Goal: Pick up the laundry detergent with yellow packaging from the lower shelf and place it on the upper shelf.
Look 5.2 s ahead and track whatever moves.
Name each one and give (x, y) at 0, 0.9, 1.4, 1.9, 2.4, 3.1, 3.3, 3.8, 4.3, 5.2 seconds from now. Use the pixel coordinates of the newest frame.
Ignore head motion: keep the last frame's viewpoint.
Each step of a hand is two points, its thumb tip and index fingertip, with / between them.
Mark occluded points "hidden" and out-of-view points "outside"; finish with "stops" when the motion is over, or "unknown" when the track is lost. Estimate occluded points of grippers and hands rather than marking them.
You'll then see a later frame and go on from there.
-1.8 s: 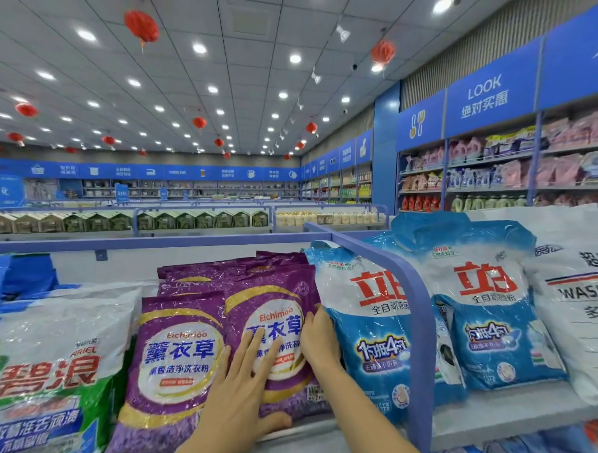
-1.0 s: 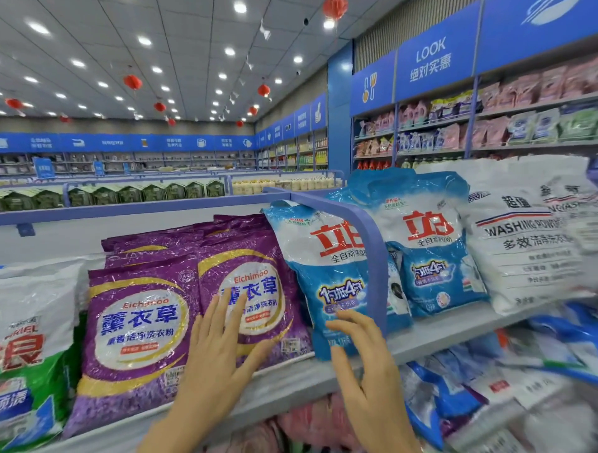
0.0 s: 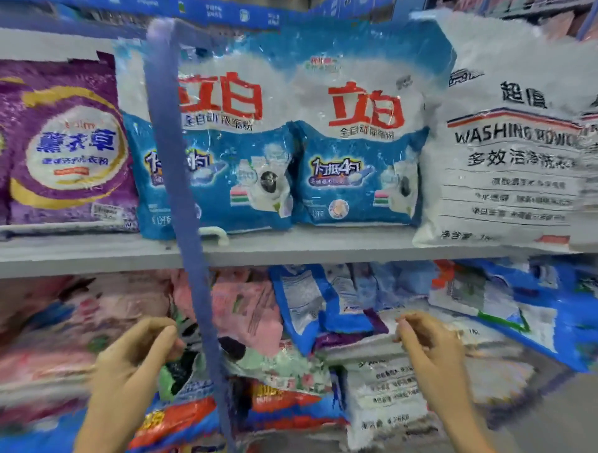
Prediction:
blue Diao detergent bag: (316, 301) (329, 295) (351, 305) (350, 343) (349, 303) (379, 300) (389, 289) (424, 259) (431, 220) (379, 191)
left hand: (172, 329)/(179, 333) (227, 364)/(235, 370) (264, 371)/(273, 369) (301, 339)/(342, 331) (348, 352)/(311, 298) (373, 287)/(326, 247) (403, 284)/(341, 241) (391, 286)/(332, 227) (386, 309)/(359, 259) (378, 271)/(359, 258)
right hand: (394, 324)/(389, 324) (300, 311)/(307, 306) (362, 272)/(357, 290) (387, 305)/(370, 320) (417, 308)/(398, 306) (381, 245)/(387, 182) (369, 198)/(389, 168) (407, 122)/(431, 150) (410, 78)/(470, 87) (453, 227)/(419, 214)

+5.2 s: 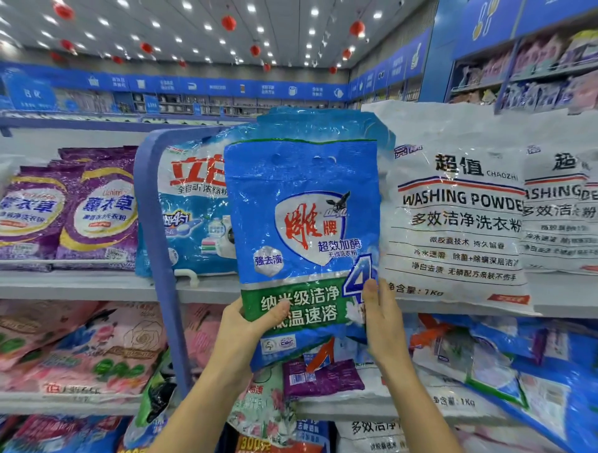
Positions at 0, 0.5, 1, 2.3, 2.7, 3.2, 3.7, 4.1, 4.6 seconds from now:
blue Diao detergent bag: (305, 245) (289, 252) (104, 290) outside outside outside outside outside hidden
left hand: (289, 312)/(287, 301) (275, 317)/(269, 298) outside/(34, 347) outside outside outside outside outside outside
right hand: (367, 278)/(357, 266) (359, 279)/(344, 286) (156, 311)/(152, 314) outside outside outside outside outside outside

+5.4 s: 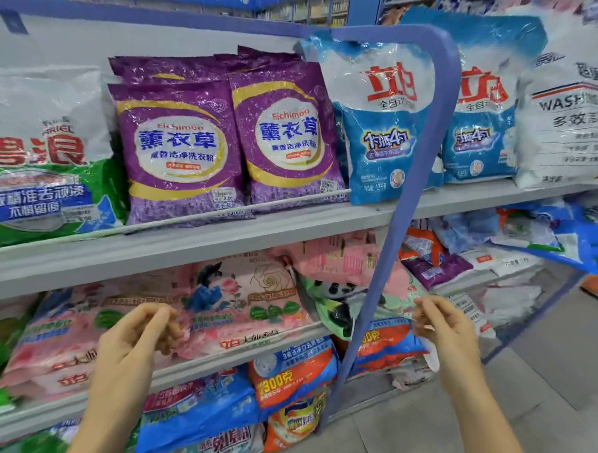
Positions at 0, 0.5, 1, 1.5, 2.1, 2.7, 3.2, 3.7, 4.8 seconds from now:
pink floral soap powder bag: (350, 262) (353, 266) (354, 269) (327, 264) (228, 304) (324, 372) (281, 318) (250, 303) (260, 309)
left hand: (163, 307)/(181, 316) (228, 295)/(247, 299) (203, 314)/(217, 319) (179, 334)/(189, 341) (169, 353)/(178, 347) (246, 372)/(255, 355) (216, 277)/(224, 279) (221, 290)/(203, 279) (202, 289)/(187, 284)
right hand: (422, 299)/(411, 304) (327, 281)/(324, 263) (330, 268)/(333, 242) (323, 259)/(331, 258) (245, 294)/(234, 270) (346, 347)/(342, 338) (322, 265)/(301, 274) (276, 292)/(279, 270) (283, 268)/(283, 275)

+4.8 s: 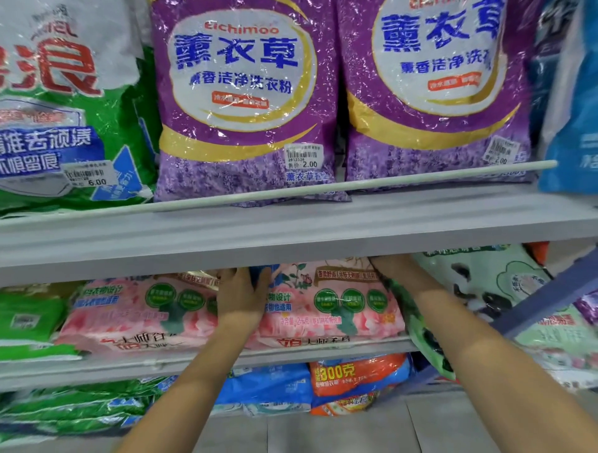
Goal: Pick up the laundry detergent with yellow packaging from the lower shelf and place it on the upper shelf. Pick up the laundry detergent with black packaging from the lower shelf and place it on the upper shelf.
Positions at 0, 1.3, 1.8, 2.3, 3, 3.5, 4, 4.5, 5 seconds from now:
pink floral soap powder bag: (327, 297) (323, 291) (326, 284) stops
orange and yellow Tide bag: (538, 251) (538, 251) (538, 251) (538, 251) (583, 246) outside outside outside hidden
left hand: (262, 269)/(246, 259) (297, 297)/(285, 264) (427, 346)/(453, 348) (566, 393)/(582, 390) (581, 401)/(579, 397) outside outside outside unknown
right hand: (363, 254)/(361, 261) (374, 294)/(378, 276) outside outside (539, 237)/(537, 234) outside outside outside unknown

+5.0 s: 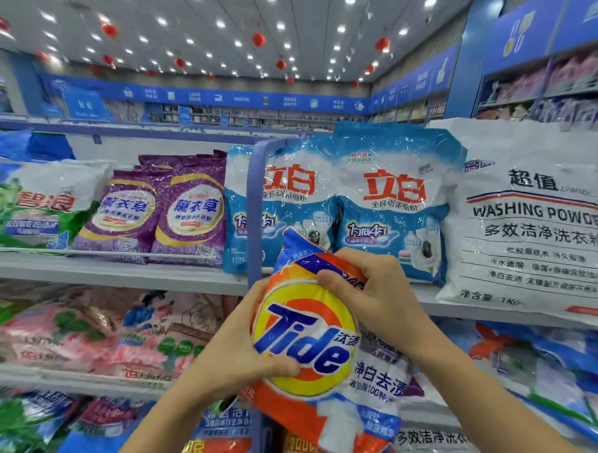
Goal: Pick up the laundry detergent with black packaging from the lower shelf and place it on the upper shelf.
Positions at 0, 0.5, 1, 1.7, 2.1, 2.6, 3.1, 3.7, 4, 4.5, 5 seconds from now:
orange and yellow Tide bag: (327, 350) (306, 314) (290, 300) (243, 263) (224, 277) (40, 313) outside outside outside outside outside
left hand: (310, 366)/(300, 284) (289, 333)/(288, 291) (255, 327)/(250, 296) (203, 296)/(210, 273) (179, 301)/(185, 287) outside outside unknown
right hand: (316, 268)/(321, 274) (338, 235)/(341, 228) (361, 249)/(346, 268) (310, 268)/(301, 257) (275, 280)/(271, 263) (118, 294)/(124, 257) outside outside outside outside outside

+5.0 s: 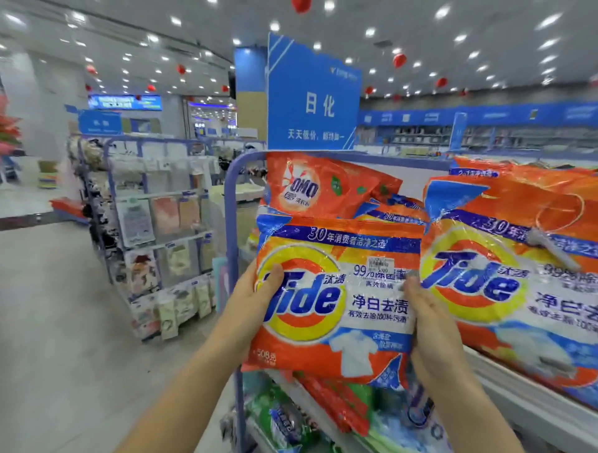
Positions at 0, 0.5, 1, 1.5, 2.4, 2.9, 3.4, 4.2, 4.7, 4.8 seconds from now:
orange and yellow Tide bag: (335, 299) (367, 221) (366, 248) (362, 245) (357, 246) hidden hidden hidden hidden hidden
left hand: (283, 266)/(288, 261) (339, 195)/(341, 196) (365, 231)/(353, 197) (354, 270)/(357, 225) (346, 273)/(347, 250) outside unknown
right hand: (407, 273)/(375, 282) (427, 211)/(404, 220) (417, 236)/(439, 220) (425, 240)/(427, 212) (390, 307)/(411, 277) unknown

